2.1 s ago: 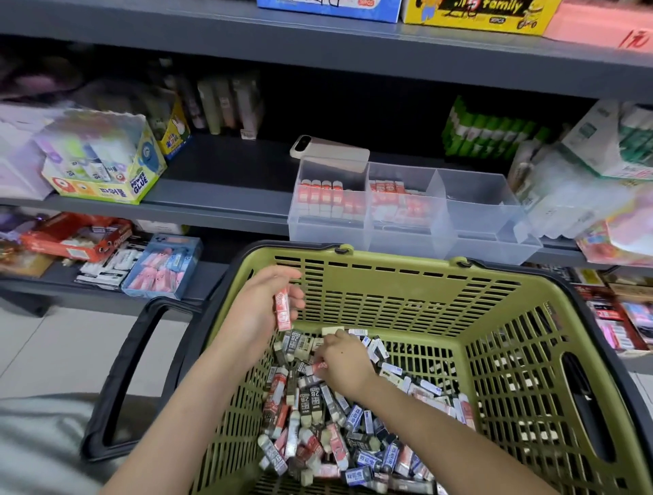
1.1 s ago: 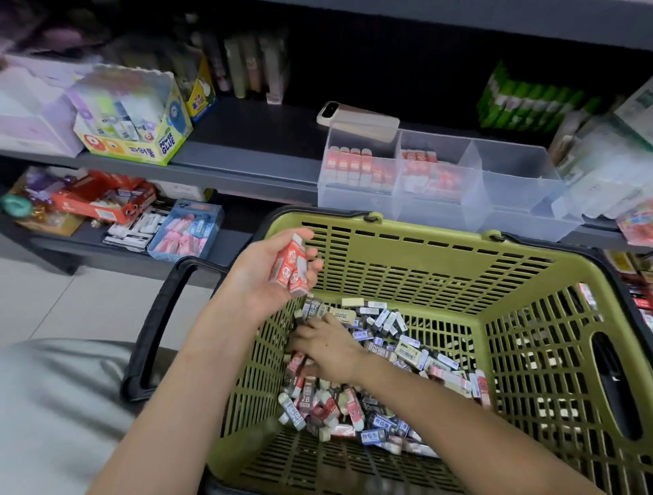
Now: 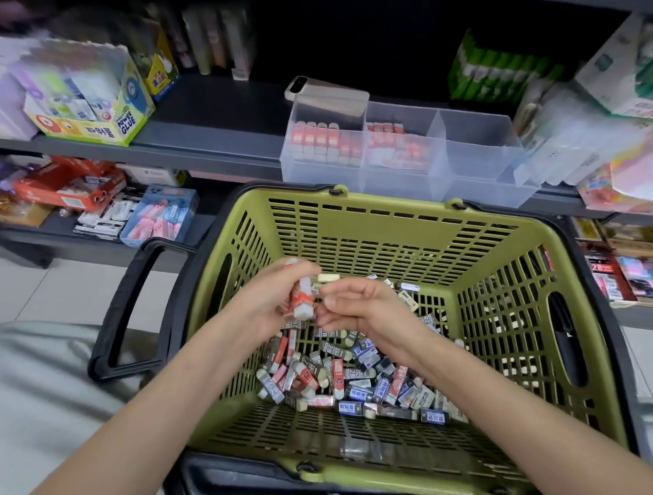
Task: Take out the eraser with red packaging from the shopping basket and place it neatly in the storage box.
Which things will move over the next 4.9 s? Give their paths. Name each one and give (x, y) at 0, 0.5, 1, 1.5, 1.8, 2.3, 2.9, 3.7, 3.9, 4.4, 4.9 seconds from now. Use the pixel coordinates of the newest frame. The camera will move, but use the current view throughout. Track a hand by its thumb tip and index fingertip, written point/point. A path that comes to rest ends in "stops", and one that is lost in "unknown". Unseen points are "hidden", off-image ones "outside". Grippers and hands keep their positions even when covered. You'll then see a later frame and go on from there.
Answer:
bunch of red erasers: (302, 299) (289, 286) (297, 297) (271, 262) (256, 246) (260, 244) (276, 267) (311, 176) (300, 158) (259, 99) (260, 103)
red-sleeved eraser: hidden hidden hidden hidden hidden hidden (348, 299) (370, 177) (364, 156) (358, 108) (357, 141)
left hand: (328, 272)/(322, 276) (325, 272)/(316, 264) (335, 267)/(343, 271) (287, 218)/(298, 241) (266, 203)/(284, 224) (270, 204)/(287, 223) (310, 237)/(305, 244) (334, 163)/(349, 160) (311, 137)/(334, 140) (259, 62)/(286, 74) (267, 77)/(287, 83)
right hand: (323, 308)/(314, 297) (338, 372)/(331, 361) (322, 278)/(319, 265) (293, 372)/(302, 365) (297, 336)/(294, 342) (269, 359)/(279, 342) (315, 286)/(312, 274) (354, 148)/(327, 142) (357, 155)/(335, 122) (367, 94)/(364, 69) (349, 116)/(348, 117)

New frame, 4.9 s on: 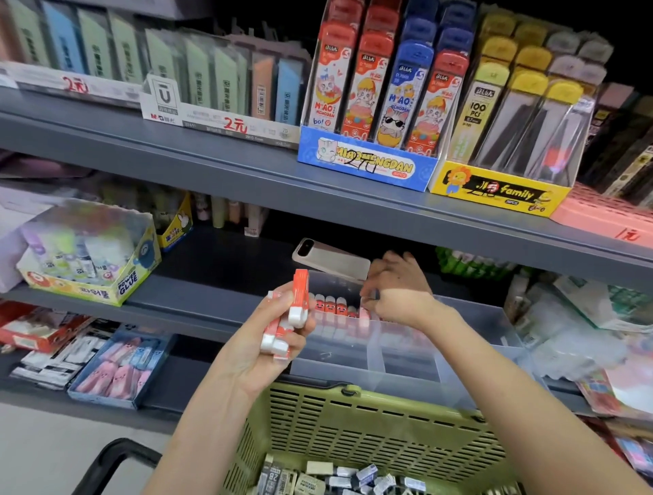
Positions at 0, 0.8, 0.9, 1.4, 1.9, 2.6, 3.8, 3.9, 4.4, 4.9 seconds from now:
bunch of red erasers: (287, 315) (282, 323) (281, 320) (270, 315) (269, 316) (271, 331) (264, 316) (270, 317) (325, 323) (363, 324)
red-sleeved eraser: hidden (303, 314) (302, 311) (354, 286) (355, 308) hidden hidden hidden hidden hidden
red-sleeved eraser: hidden hidden hidden hidden hidden (293, 322) hidden hidden hidden (310, 301)
red-sleeved eraser: hidden hidden hidden hidden hidden hidden (279, 309) (293, 311) (442, 301) (411, 318)
left hand: (302, 302)/(313, 289) (309, 303)/(313, 290) (300, 304)/(305, 290) (287, 298)/(287, 287) (284, 298)/(287, 289) (298, 297)/(299, 304) (267, 283)/(285, 277) (272, 283)/(286, 279) (337, 285)/(339, 299) (388, 308)/(384, 301)
right hand: (359, 295)/(356, 292) (301, 316)/(299, 291) (302, 313)/(304, 298) (352, 278)/(354, 270) (347, 291)/(350, 288) (294, 321)/(290, 307) (273, 310)/(276, 322) (296, 315)/(288, 324) (438, 300)/(453, 289) (408, 304)/(424, 294)

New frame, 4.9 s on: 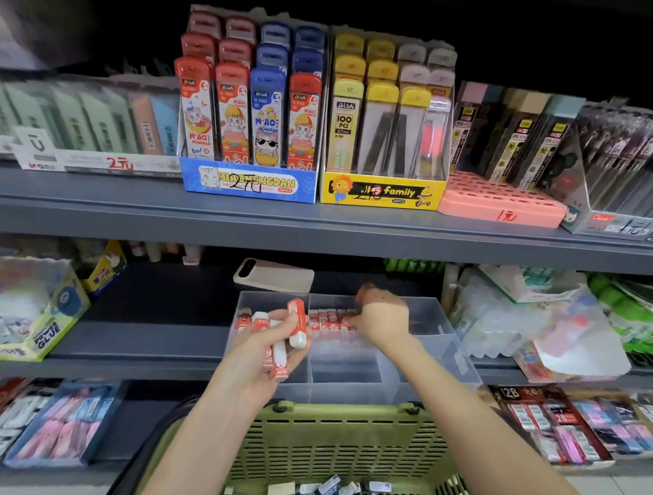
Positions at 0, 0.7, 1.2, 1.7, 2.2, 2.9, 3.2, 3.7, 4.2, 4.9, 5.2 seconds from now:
bunch of red erasers: (280, 339) (279, 354) (188, 344) (192, 344) hidden hidden hidden hidden hidden hidden hidden
red-sleeved eraser: hidden (318, 351) (263, 307) (255, 322) stops
red-sleeved eraser: hidden hidden hidden hidden (307, 312) (360, 322) hidden hidden hidden hidden hidden
red-sleeved eraser: hidden hidden hidden hidden (203, 330) (294, 326) (321, 329) (375, 298) (372, 314) (373, 327) (370, 329)
left hand: (302, 319)/(301, 312) (318, 325)/(318, 338) (190, 310)/(196, 313) (188, 314)/(192, 304) (223, 316)/(238, 306) (292, 307)/(305, 301) (324, 312)/(328, 301) (365, 330)/(369, 315) (365, 349)/(369, 330) (350, 337)/(348, 322) (252, 398)/(248, 393)
right hand: (346, 309)/(362, 296) (319, 351)/(311, 332) (260, 312)/(276, 316) (236, 303)/(250, 324) (302, 318)/(306, 330) (358, 314)/(368, 317) (331, 306)/(326, 298) (378, 283)/(373, 277) (373, 296)/(366, 294) (365, 317)/(368, 311) (345, 485)/(347, 482)

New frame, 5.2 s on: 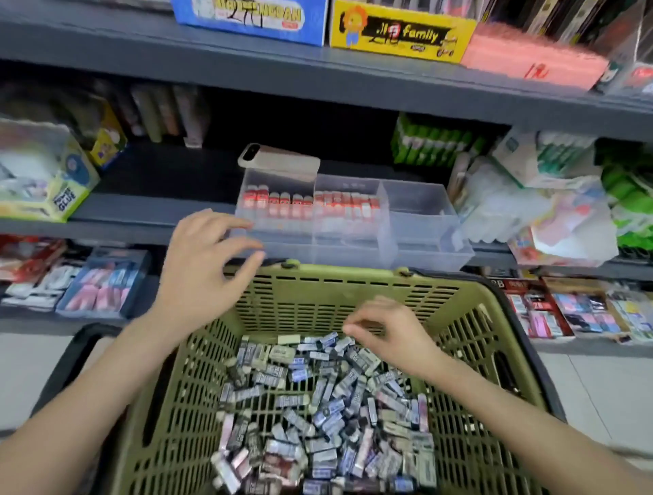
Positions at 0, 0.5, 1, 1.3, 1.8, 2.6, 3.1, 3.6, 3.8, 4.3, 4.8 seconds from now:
bunch of red erasers: hidden hidden hidden hidden hidden (244, 466) (249, 385) (144, 333) (130, 352) (167, 350) (239, 393)
left hand: (262, 249)/(258, 250) (195, 396)/(194, 373) (192, 393)/(195, 370) (192, 394)/(194, 373) (198, 391)/(200, 377) (189, 364)/(193, 354) (236, 354)/(241, 334) (152, 303)/(153, 294) (161, 318)/(161, 301) (201, 312)/(189, 323) (266, 368)/(262, 369)
right hand: (343, 324)/(344, 325) (268, 485)/(275, 458) (276, 494)/(277, 459) outside/(302, 471) (276, 424)/(285, 437) (253, 473)/(229, 444) (249, 417)/(244, 390) (218, 417)/(225, 411) (223, 442)/(239, 413) (216, 446)/(219, 432) (277, 403)/(272, 385)

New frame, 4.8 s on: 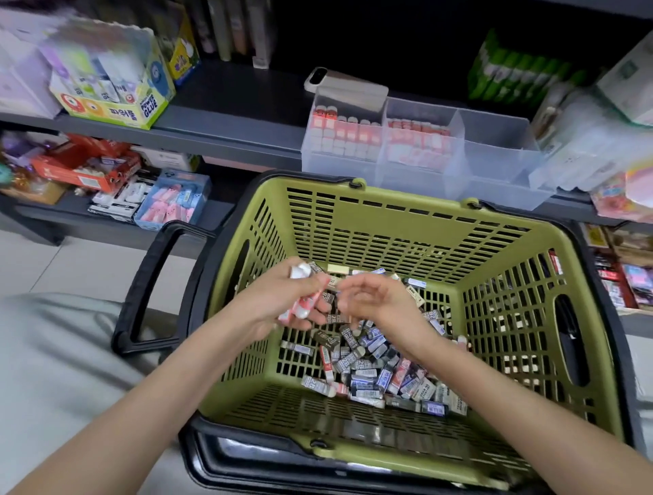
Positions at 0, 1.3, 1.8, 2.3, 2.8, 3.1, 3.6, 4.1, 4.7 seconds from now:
bunch of red erasers: (302, 294) (291, 279) (304, 277) (287, 272) (290, 274) (320, 292) (378, 290) (373, 313) (370, 315)
red-sleeved eraser: hidden (334, 392) (335, 368) hidden hidden hidden hidden hidden hidden
red-sleeved eraser: (326, 362) (326, 362) (326, 362) (326, 362) (307, 341) (374, 273) hidden hidden hidden
left hand: (328, 276)/(323, 277) (322, 263)/(315, 261) (336, 269)/(326, 264) (315, 267)/(304, 260) (315, 251)/(313, 258) (353, 273)/(348, 275) (406, 292)/(394, 277) (402, 319)/(391, 300) (403, 310)/(387, 302)
right hand: (335, 308)/(331, 292) (339, 399)/(340, 385) (343, 380)/(343, 378) (326, 287)/(316, 298) (312, 344)/(317, 337) (367, 288)/(369, 297) (435, 349)/(439, 345) (418, 344)/(426, 344) (404, 363)/(407, 338)

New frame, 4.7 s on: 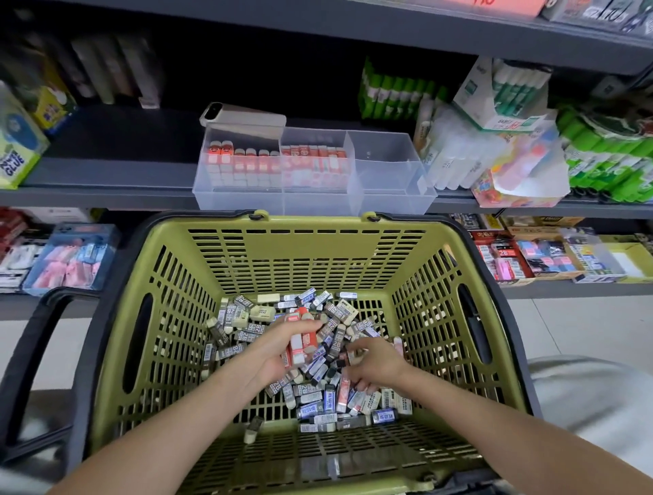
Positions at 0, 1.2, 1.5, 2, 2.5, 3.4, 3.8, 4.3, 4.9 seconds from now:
bunch of red erasers: (300, 340) (296, 325) (296, 325) (294, 318) (271, 261) (205, 145) (210, 144) (214, 153) (225, 140)
red-sleeved eraser: (344, 393) (317, 397) (317, 397) (326, 332) (297, 287) (290, 153) (288, 148) (280, 134) (280, 134)
red-sleeved eraser: hidden hidden hidden hidden hidden (226, 137) (231, 138) (242, 122) (302, 152)
left hand: (329, 328)/(317, 322) (322, 317)/(312, 306) (323, 318)/(311, 307) (327, 317)/(319, 296) (290, 256)/(293, 239) (216, 125)/(206, 113) (226, 129)/(202, 109) (233, 135)/(221, 122) (241, 117)/(225, 109)
right hand: (344, 378)/(346, 352) (320, 405)/(335, 389) (311, 407)/(340, 398) (322, 330)/(328, 346) (304, 273)/(297, 274) (287, 134)/(310, 147) (292, 145)/(300, 157) (256, 140)/(254, 141) (286, 140)/(306, 152)

